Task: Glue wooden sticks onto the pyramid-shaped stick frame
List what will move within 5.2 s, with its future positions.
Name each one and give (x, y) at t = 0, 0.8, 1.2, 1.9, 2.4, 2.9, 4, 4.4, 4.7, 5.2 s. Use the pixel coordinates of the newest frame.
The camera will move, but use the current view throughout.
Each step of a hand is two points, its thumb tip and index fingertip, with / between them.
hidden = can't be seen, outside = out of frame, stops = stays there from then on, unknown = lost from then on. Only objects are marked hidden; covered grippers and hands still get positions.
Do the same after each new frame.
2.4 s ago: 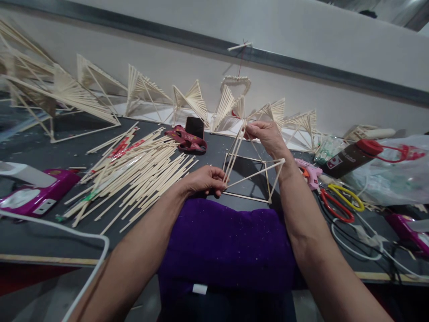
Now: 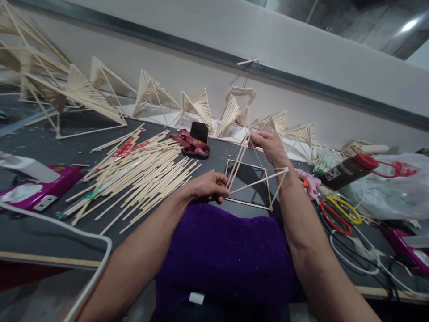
pyramid-shaped stick frame: (253, 176) (252, 171) (247, 173) (245, 173) (245, 172) (245, 173) (245, 174) (246, 172) (245, 168) (245, 167)
left hand: (233, 195)/(230, 192) (236, 195)/(234, 193) (235, 197)/(234, 193) (235, 197)/(235, 194) (235, 197)/(235, 194) (235, 197)/(235, 194) (237, 200)/(240, 197) (238, 200)/(239, 197) (239, 197)/(238, 194) (240, 195)/(238, 191)
right hand: (250, 135)/(248, 141) (296, 120)/(291, 122) (253, 135)/(251, 139) (247, 132)/(246, 134) (247, 132)/(245, 136) (246, 131)/(245, 136) (246, 134)/(243, 137) (245, 126)/(247, 132) (276, 123)/(273, 129) (311, 188)/(313, 191)

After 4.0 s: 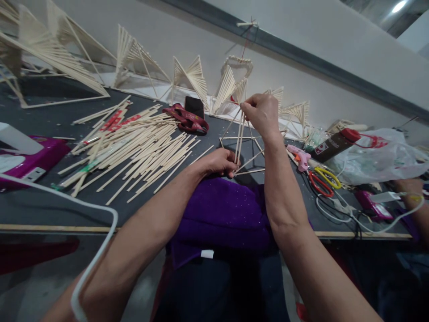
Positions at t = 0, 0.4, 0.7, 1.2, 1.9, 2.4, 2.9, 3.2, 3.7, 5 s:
pyramid-shaped stick frame: (245, 146) (246, 144) (244, 141) (244, 139) (245, 138) (246, 137) (241, 141) stops
pink hot glue gun: (300, 157) (300, 157) (300, 157) (299, 155) (311, 129) (317, 124) (296, 138) (278, 170) (272, 175) (268, 175)
left hand: (237, 171)/(239, 168) (238, 171)/(239, 169) (239, 168)/(237, 166) (240, 166)/(237, 163) (241, 165)/(237, 162) (243, 164)/(238, 162) (239, 168)/(236, 166) (241, 169)/(238, 166) (240, 164)/(239, 163) (238, 163)/(238, 165)
right hand: (246, 105)/(242, 109) (246, 95)/(247, 103) (279, 88)/(274, 97) (300, 161)/(302, 164) (314, 137)/(306, 141) (325, 139)/(313, 135) (300, 161)/(294, 153) (280, 182)/(275, 178) (272, 187)/(270, 183) (269, 186)/(267, 184)

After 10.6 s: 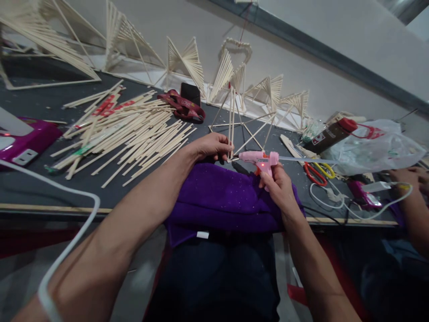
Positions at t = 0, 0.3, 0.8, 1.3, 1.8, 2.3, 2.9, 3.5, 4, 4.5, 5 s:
pink hot glue gun: (263, 162) (260, 162) (319, 141) (308, 143) (308, 142) (305, 145) (301, 148) stops
right hand: (262, 173)/(261, 170) (260, 173)/(259, 172) (315, 143)/(312, 147) (309, 147)/(308, 145) (305, 151)/(304, 146) (284, 146)/(282, 145) (230, 158)/(233, 161) (229, 157)/(232, 160) (230, 157)/(232, 161) stops

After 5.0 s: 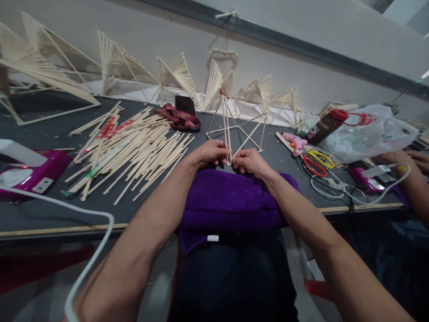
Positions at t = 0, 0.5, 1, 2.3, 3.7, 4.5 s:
right hand: (233, 161)/(233, 163) (233, 161)/(234, 164) (233, 162)/(234, 164) (233, 162)/(234, 164) (233, 163)/(233, 165) (247, 133)/(244, 139)

